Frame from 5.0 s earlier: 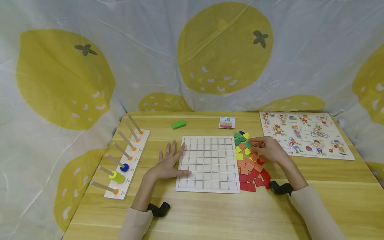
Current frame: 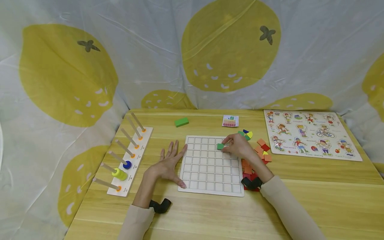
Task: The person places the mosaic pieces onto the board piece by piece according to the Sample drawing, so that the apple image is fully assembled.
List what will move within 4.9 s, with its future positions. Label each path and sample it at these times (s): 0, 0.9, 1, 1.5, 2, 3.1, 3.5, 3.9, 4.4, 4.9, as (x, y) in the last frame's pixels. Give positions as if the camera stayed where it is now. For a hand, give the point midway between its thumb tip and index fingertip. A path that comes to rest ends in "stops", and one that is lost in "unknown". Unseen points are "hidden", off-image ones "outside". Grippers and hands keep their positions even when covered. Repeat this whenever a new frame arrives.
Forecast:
green quarter-circle mosaic tile: hidden hidden hidden hidden hidden (249, 140) (250, 141) (250, 141) (253, 141) (219, 141)
right hand: (218, 148) (218, 142) (218, 142) (217, 142) (232, 138) (247, 142) (248, 141) (247, 142) (250, 141) (216, 141)

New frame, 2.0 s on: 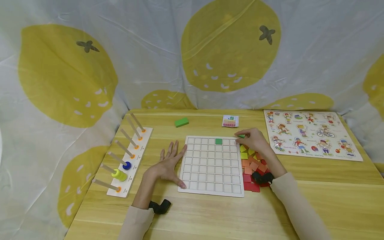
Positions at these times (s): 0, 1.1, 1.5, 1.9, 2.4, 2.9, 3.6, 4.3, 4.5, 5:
green quarter-circle mosaic tile: hidden (249, 140) (250, 141) (250, 141) (253, 141) (218, 141) (212, 142) stops
right hand: (232, 138) (247, 142) (248, 141) (247, 142) (250, 141) (216, 141) (209, 142) (227, 137) (239, 138) (241, 138)

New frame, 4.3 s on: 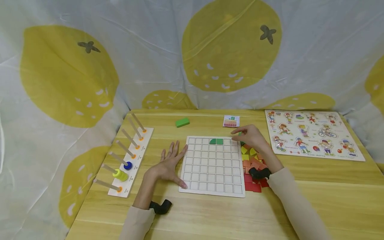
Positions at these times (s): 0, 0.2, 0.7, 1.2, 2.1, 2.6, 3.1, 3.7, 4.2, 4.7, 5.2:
green quarter-circle mosaic tile: (242, 143) (242, 143) (242, 143) (242, 143) (242, 143) (242, 143) (246, 145) (248, 145) stops
right hand: (228, 137) (240, 138) (242, 138) (239, 134) (242, 137) (239, 141) (244, 144) (244, 146) (247, 142) (249, 146) (247, 147)

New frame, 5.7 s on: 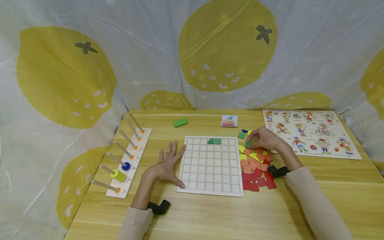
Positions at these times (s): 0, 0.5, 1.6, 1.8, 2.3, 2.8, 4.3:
green quarter-circle mosaic tile: (248, 145) (219, 148) stops
green square mosaic tile: (242, 135) (242, 135) (242, 135) (242, 135) (240, 136) (240, 136) (211, 147)
right hand: (244, 146) (215, 149) (229, 135) (239, 134) (239, 137) (238, 138) (208, 148)

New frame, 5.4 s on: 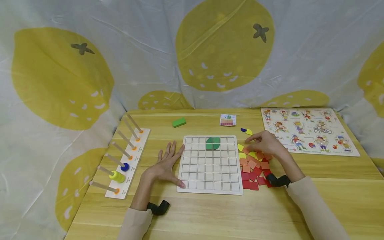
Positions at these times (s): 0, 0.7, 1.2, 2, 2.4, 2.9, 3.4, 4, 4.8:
yellow quarter-circle mosaic tile: (249, 132) (249, 132) (248, 133) (227, 151) (224, 152) stops
right hand: (242, 146) (244, 134) (244, 134) (223, 152) (219, 155) (221, 154) (220, 154) (231, 145) (242, 155)

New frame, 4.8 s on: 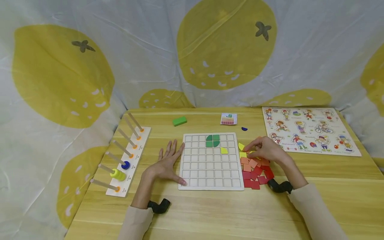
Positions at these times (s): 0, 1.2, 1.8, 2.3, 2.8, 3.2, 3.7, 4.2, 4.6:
yellow square mosaic tile: (243, 155) (243, 153) (242, 153) (243, 150) (243, 147) (220, 151) (218, 150) stops
right hand: (242, 154) (241, 153) (242, 154) (242, 152) (241, 149) (218, 151) (215, 151) (217, 149) (239, 143)

